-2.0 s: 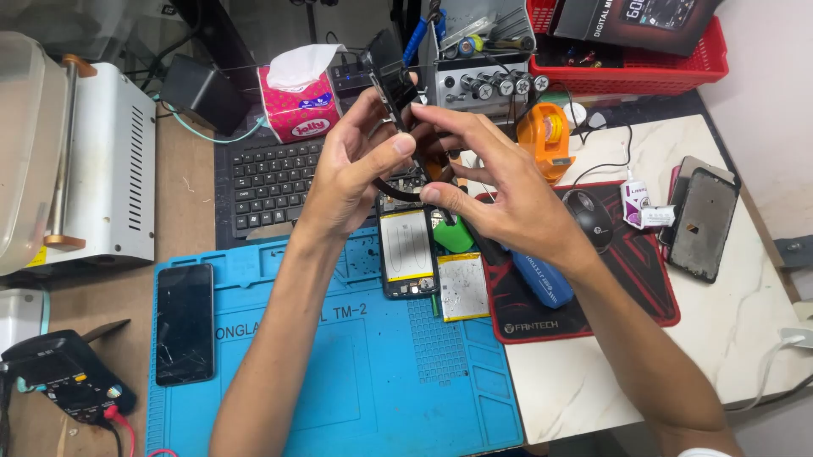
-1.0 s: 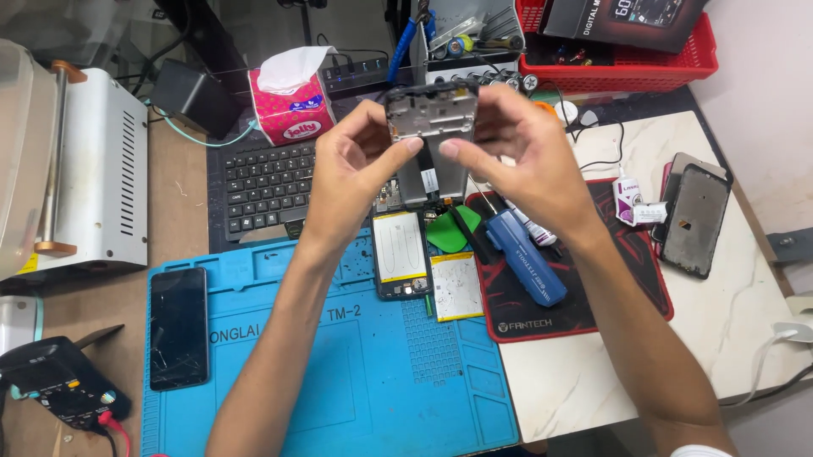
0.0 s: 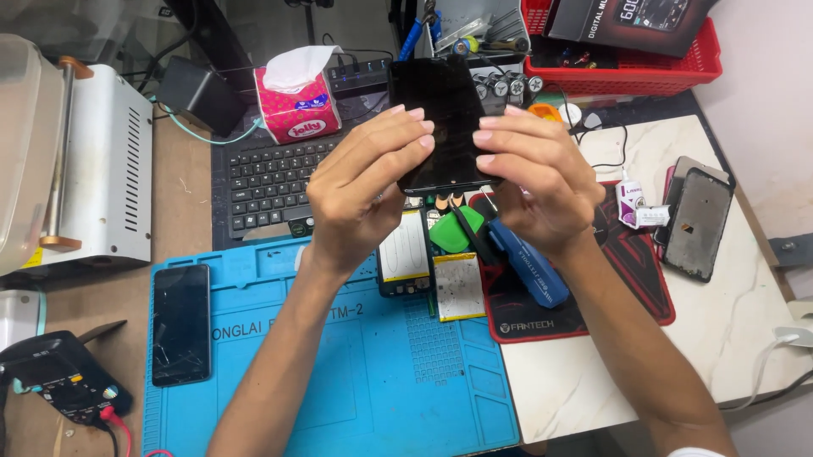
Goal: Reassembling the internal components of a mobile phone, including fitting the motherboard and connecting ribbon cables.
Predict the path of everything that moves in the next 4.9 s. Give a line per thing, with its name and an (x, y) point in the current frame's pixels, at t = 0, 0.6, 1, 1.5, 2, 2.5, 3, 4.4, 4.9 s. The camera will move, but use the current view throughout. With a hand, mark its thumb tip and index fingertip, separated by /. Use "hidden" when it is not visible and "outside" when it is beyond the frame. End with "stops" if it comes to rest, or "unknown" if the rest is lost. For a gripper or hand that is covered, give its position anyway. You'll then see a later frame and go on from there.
phone screen assembly with silver midframe: (441, 124) (442, 183) (461, 223) (479, 206) (439, 142) (411, 154) (341, 141) (358, 141) (354, 138)
white Mi battery with yellow edges: (404, 248) (404, 248) (404, 248) (404, 248) (404, 248) (404, 248) (404, 248) (383, 246) (372, 242)
black phone chassis: (404, 284) (404, 284) (404, 284) (404, 284) (404, 284) (404, 284) (404, 284) (404, 284) (373, 253)
left hand: (391, 152)/(432, 146) (371, 126)/(398, 115) (430, 170)/(437, 174) (440, 175)/(456, 166) (453, 152)/(440, 150) (419, 164)/(406, 115) (338, 144)/(335, 105) (352, 143)/(347, 100) (349, 141)/(344, 97)
right hand: (500, 160)/(484, 161) (468, 192)/(461, 191) (460, 183)/(452, 181) (475, 164)/(459, 155) (444, 169)/(452, 149) (422, 173)/(426, 156) (402, 266)/(435, 217) (381, 270)/(419, 223) (375, 270)/(405, 230)

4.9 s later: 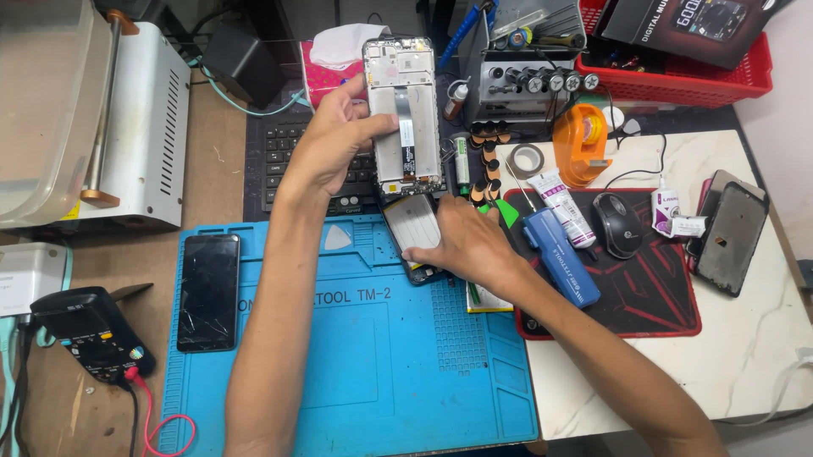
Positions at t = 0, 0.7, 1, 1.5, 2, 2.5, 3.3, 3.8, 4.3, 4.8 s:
phone screen assembly with silver midframe: (404, 118) (369, 96) (401, 107) (462, 142) (463, 137) (469, 132) (396, 119) (367, 116) (371, 118) (392, 121)
white Mi battery with yellow edges: (414, 225) (472, 158) (505, 111) (469, 148) (466, 152) (470, 148) (396, 131) (367, 128) (371, 129) (391, 132)
phone motherboard: (435, 184) (435, 184) hidden hidden hidden hidden hidden hidden (419, 173) (437, 182)
left hand: (402, 121)/(397, 76) (355, 92)/(356, 64) (407, 122)/(389, 74) (465, 158)/(460, 106) (465, 156)/(460, 94) (462, 148)/(443, 84) (397, 128)/(391, 87) (366, 121)/(361, 77) (371, 124)/(374, 76) (389, 129)/(392, 83)
right hand: (405, 255)/(436, 218) (471, 173)/(450, 168) (514, 119)/(538, 66) (477, 143)/(489, 124) (474, 152)/(500, 112) (482, 138)/(484, 133) (434, 184)/(432, 172) (413, 195)/(409, 175) (414, 183)/(423, 173) (443, 184)/(437, 173)

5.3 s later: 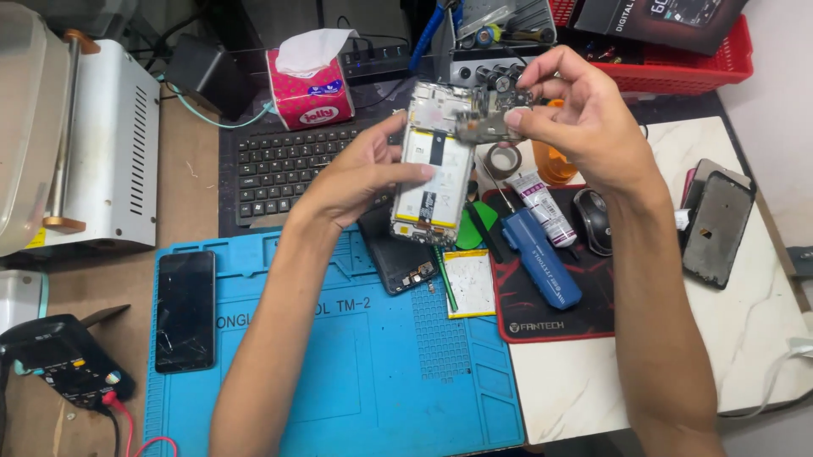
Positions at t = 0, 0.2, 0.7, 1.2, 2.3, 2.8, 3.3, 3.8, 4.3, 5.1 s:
phone screen assembly with silver midframe: (434, 165) (462, 177) (465, 179) (463, 178) (298, 226) (296, 228) stops
white Mi battery with yellow edges: (432, 179) (459, 190) (461, 192) (460, 192) (298, 237) (294, 240) (287, 243) stops
phone motherboard: (493, 112) (498, 101) (484, 104) (475, 112) (432, 233) (442, 214) (452, 192) (477, 153) (458, 128) (421, 148)
small camera module with silver flex connector: hidden hidden hidden hidden (393, 204) hidden hidden hidden (506, 86) (479, 110)
left hand: (435, 177)/(438, 118) (458, 173)/(435, 119) (461, 163)/(469, 124) (460, 163)/(469, 123) (298, 220)/(298, 195) (300, 201)/(280, 177) (398, 206)/(384, 186) (483, 186)/(463, 179) (445, 143)/(420, 143) (423, 118)/(406, 126)
right hand: (508, 119)/(526, 87) (516, 93)/(520, 80) (505, 105)/(509, 89) (500, 111)/(505, 94) (403, 197)/(400, 196) (405, 218)/(398, 206) (430, 131)/(430, 128) (489, 85)/(486, 94) (512, 78)/(517, 66) (484, 108)/(490, 94)

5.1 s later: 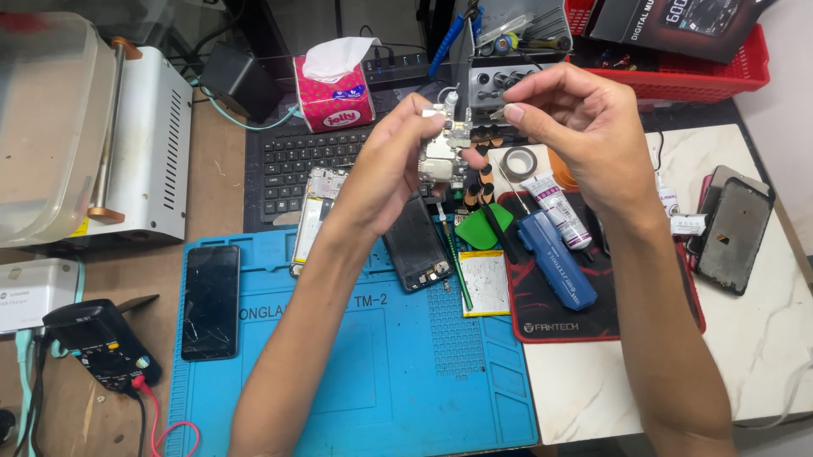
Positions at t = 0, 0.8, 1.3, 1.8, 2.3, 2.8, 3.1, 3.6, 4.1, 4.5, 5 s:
phone motherboard: (443, 149) (450, 151) (452, 148) (455, 150) (457, 149) (453, 149) (449, 148) (422, 161) (395, 183) (384, 185) (390, 180)
small camera module with silver flex connector: (499, 113) (480, 121) (460, 133) (463, 133) (468, 133) (464, 129) (462, 128) (432, 144) hidden hidden hidden
left hand: (446, 119)/(429, 127) (455, 141)/(462, 134) (449, 140)/(460, 130) (457, 132)/(461, 137) (458, 131)/(460, 135) (460, 131)/(458, 138) (458, 129)/(452, 135) (431, 146)/(433, 140) (390, 176)/(396, 167) (381, 182)/(374, 169) (378, 185)/(372, 165)
right hand: (504, 110)/(510, 98) (484, 128)/(484, 107) (466, 140)/(471, 130) (466, 143)/(474, 135) (478, 133)/(478, 131) (471, 132)/(480, 138) (466, 131)/(476, 135) (439, 145)/(439, 141) (425, 258)/(424, 255) (423, 285)/(412, 279) (423, 279)/(417, 273)

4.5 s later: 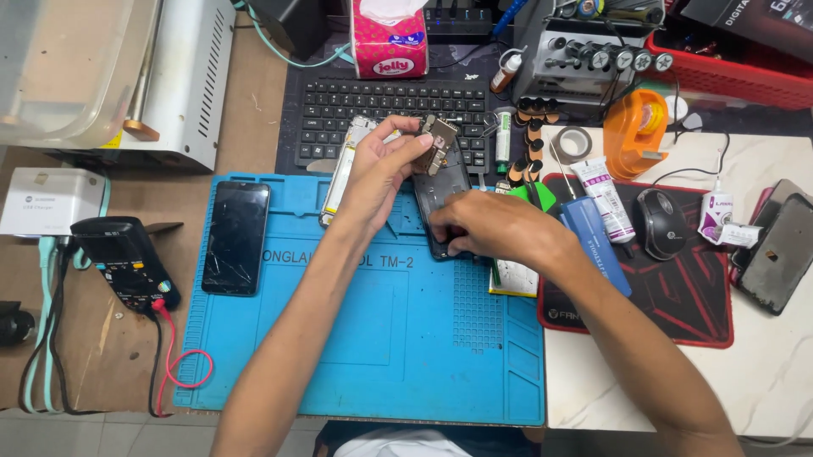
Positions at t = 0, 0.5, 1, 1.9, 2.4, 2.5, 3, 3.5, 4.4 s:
phone motherboard: (433, 145) (437, 140) (407, 140) (437, 153) stops
tiny square camera module: hidden hidden (451, 160) (465, 145) (463, 152) (463, 152) (452, 172) (462, 156) (460, 160)
left hand: (432, 140)/(424, 126) (425, 143)/(421, 122) (383, 104)/(421, 124) (443, 157)/(452, 133) (444, 160)/(455, 132) (444, 164)/(456, 134) (446, 174)/(461, 138) (449, 174)/(461, 139) (454, 168)/(462, 140)
right hand: (454, 255)/(444, 247) (454, 248)/(449, 242) (467, 168)/(455, 159) (470, 155)/(466, 137) (467, 154)/(462, 147) (471, 155)/(465, 145) (465, 168)/(454, 159) (469, 152)/(460, 141) (460, 164)/(458, 120)

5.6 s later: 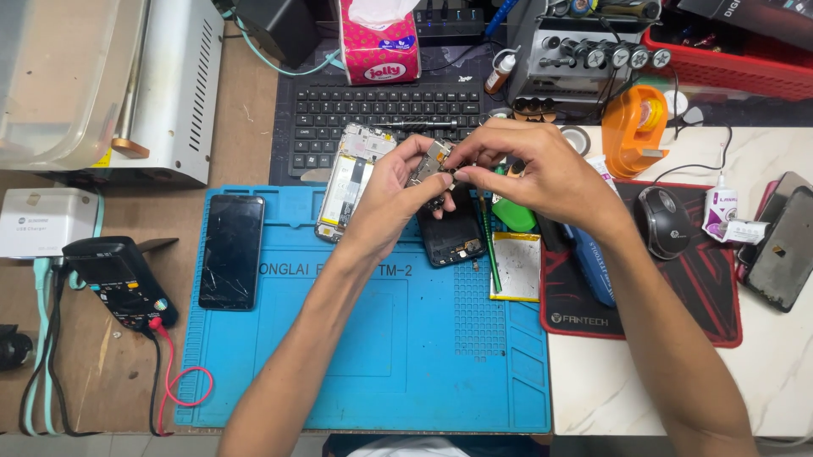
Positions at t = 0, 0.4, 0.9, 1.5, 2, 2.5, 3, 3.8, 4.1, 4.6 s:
tiny square camera module: (452, 176) (452, 177) (450, 173) (451, 177) (453, 165) (455, 173) (457, 166) (454, 214) stops
left hand: (451, 178)/(456, 155) (448, 176)/(455, 152) (436, 179)/(453, 148) (447, 173)/(452, 151) (444, 173)/(448, 151) (446, 173)/(456, 147) (436, 174)/(451, 142) (422, 166)/(433, 144) stops
right hand: (455, 175)/(447, 163) (457, 170)/(448, 160) (463, 167)/(453, 154) (460, 170)/(449, 160) (479, 143)/(464, 132) (465, 165)/(459, 156) (468, 161)/(465, 150) (465, 218)/(455, 203) (467, 263)/(457, 254) (470, 241)/(465, 238)

